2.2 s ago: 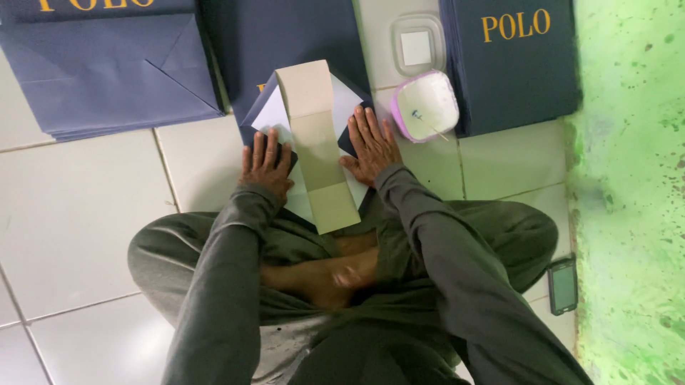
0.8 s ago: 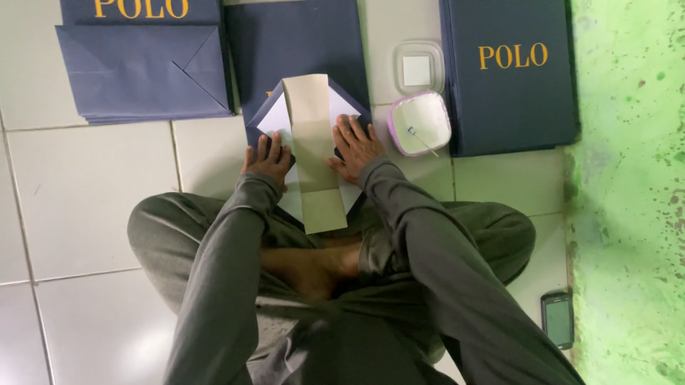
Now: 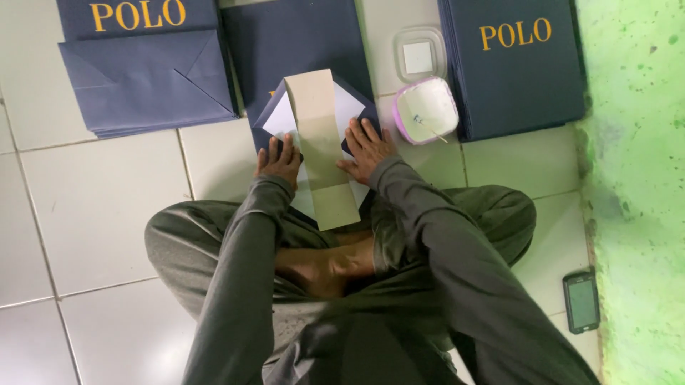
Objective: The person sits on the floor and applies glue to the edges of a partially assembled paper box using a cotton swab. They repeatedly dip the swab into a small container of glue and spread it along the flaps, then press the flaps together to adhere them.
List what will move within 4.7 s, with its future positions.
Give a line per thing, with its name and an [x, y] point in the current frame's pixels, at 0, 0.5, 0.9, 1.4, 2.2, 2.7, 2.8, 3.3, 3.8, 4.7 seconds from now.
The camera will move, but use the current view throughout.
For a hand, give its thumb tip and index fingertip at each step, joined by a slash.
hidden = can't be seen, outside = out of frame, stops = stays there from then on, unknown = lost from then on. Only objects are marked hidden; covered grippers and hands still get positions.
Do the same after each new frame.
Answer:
cotton swab glue applicator: [431, 129] [431, 129] [431, 129] [431, 129] [431, 129] [431, 129] [431, 129] [431, 129] [436, 117] [429, 114]
right hand: [338, 164]/[346, 130] [343, 186]/[351, 151] [337, 181]/[345, 141] [331, 160]/[341, 124] [342, 201]/[352, 169] [399, 142]/[399, 126] [441, 123]/[451, 102] [428, 141]/[438, 113] [441, 128]/[440, 127] [440, 125]/[441, 126]

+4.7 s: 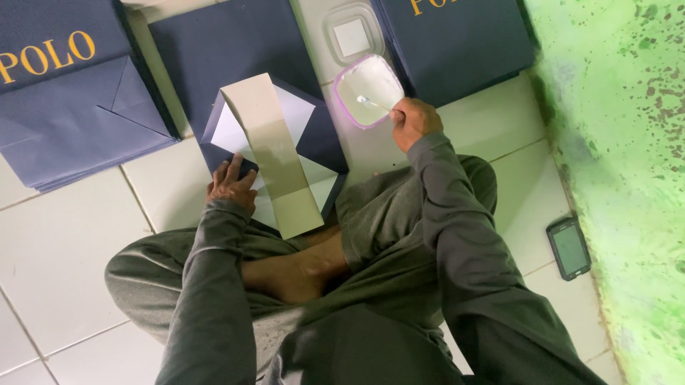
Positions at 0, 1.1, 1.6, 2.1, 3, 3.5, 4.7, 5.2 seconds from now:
cotton swab glue applicator: [378, 106] [380, 111] [379, 123] [371, 120] [373, 125] [370, 130] [369, 104] [366, 126]
right hand: [395, 112]/[396, 113] [392, 119]/[396, 122] [388, 127]/[394, 130] [379, 131]/[382, 131] [386, 134]/[382, 137] [379, 143]/[368, 146] [392, 113]/[394, 111] [385, 128]/[385, 132]

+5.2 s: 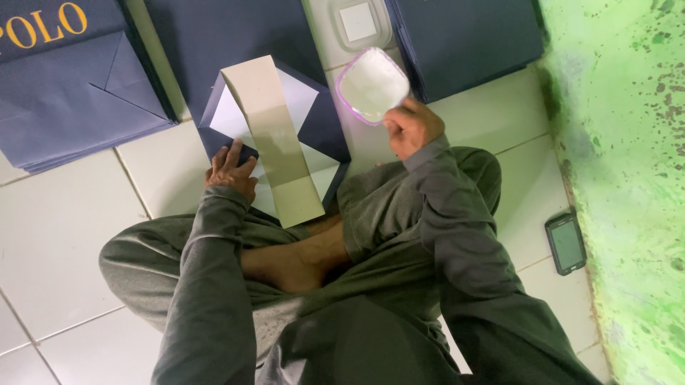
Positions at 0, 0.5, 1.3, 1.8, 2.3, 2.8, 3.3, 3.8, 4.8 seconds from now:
cotton swab glue applicator: [374, 119] [384, 89] [276, 112] [267, 117] [272, 113] [268, 110] [276, 97] [279, 97] [268, 107]
partially assembled navy paper box: [268, 126] [268, 125] [271, 124] [302, 120] stops
left hand: [255, 183]/[253, 161] [255, 181]/[254, 160] [250, 176]/[255, 167] [292, 177]/[289, 164] [291, 179]/[288, 165] [288, 182]/[286, 164] stops
right hand: [389, 121]/[389, 125] [400, 99]/[402, 99] [296, 125]/[299, 122] [281, 128]/[287, 123] [288, 124]/[292, 120] [284, 122]/[289, 117] [289, 110]/[295, 104] [292, 108]/[298, 103] [282, 115]/[288, 111]

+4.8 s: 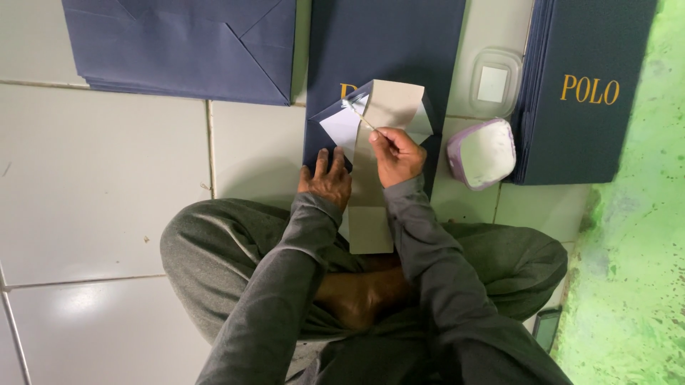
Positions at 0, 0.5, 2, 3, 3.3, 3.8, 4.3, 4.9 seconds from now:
cotton swab glue applicator: [361, 118] [383, 130] [362, 129] [352, 136] [380, 127] [365, 127] [359, 128] [367, 120]
partially assembled navy paper box: [372, 139] [373, 148] [366, 153] stops
left hand: [335, 191]/[341, 173] [316, 147]/[311, 119] [306, 137]/[304, 108] stops
right hand: [372, 133]/[377, 130] [393, 147]/[399, 144] [374, 143]/[379, 141] [368, 151]/[371, 148] [393, 145]/[397, 142] [379, 143]/[382, 140] [375, 142]/[375, 139] [384, 136]/[385, 133]

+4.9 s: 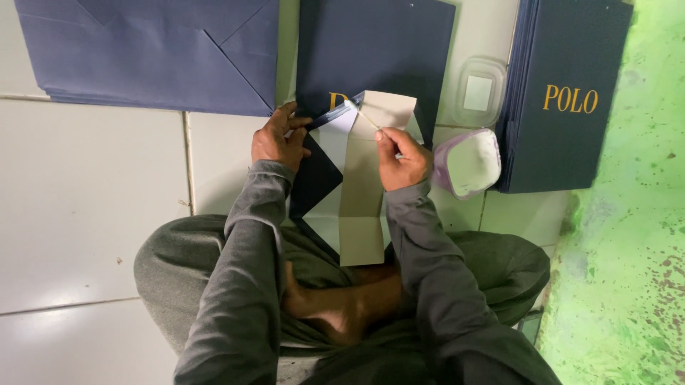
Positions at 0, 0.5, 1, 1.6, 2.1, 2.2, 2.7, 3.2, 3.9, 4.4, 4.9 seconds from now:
cotton swab glue applicator: [364, 117] [361, 123] [343, 131] [365, 125] [373, 113] [364, 120] [382, 106] [384, 111] [358, 122] [360, 112] [346, 126]
left hand: [300, 133]/[297, 104] [298, 131]/[295, 102] [299, 133]/[296, 104] [296, 132]/[294, 102] [294, 129]/[291, 101] [294, 128]/[290, 100] [290, 126]/[284, 99] [291, 126]/[284, 98] [290, 127]/[284, 100] stops
right hand: [380, 132]/[381, 130] [377, 138]/[379, 137] [359, 146]/[363, 142] [376, 144]/[378, 142] [383, 134]/[387, 132] [374, 138]/[379, 136] [391, 124]/[394, 124] [396, 129]/[396, 130] [374, 137]/[375, 135] [374, 130]/[375, 130] [359, 142]/[362, 141]

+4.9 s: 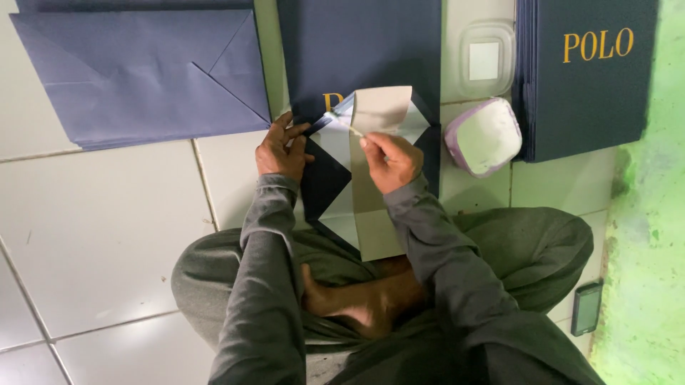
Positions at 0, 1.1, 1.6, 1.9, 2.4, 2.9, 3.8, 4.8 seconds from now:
cotton swab glue applicator: [347, 126] [333, 119] [333, 117] [325, 120] [319, 120] [316, 125] [332, 113] [320, 125]
partially assembled navy paper box: [367, 151] [354, 129] [351, 130] stops
left hand: [297, 140]/[289, 113] [301, 146]/[292, 156] stops
right hand: [363, 139]/[365, 138] [353, 133]/[354, 129] [352, 133]/[355, 128] [343, 129]/[345, 125] [337, 129]/[340, 125] [334, 132]/[336, 129] [349, 125]/[352, 121] [338, 136]/[339, 131]

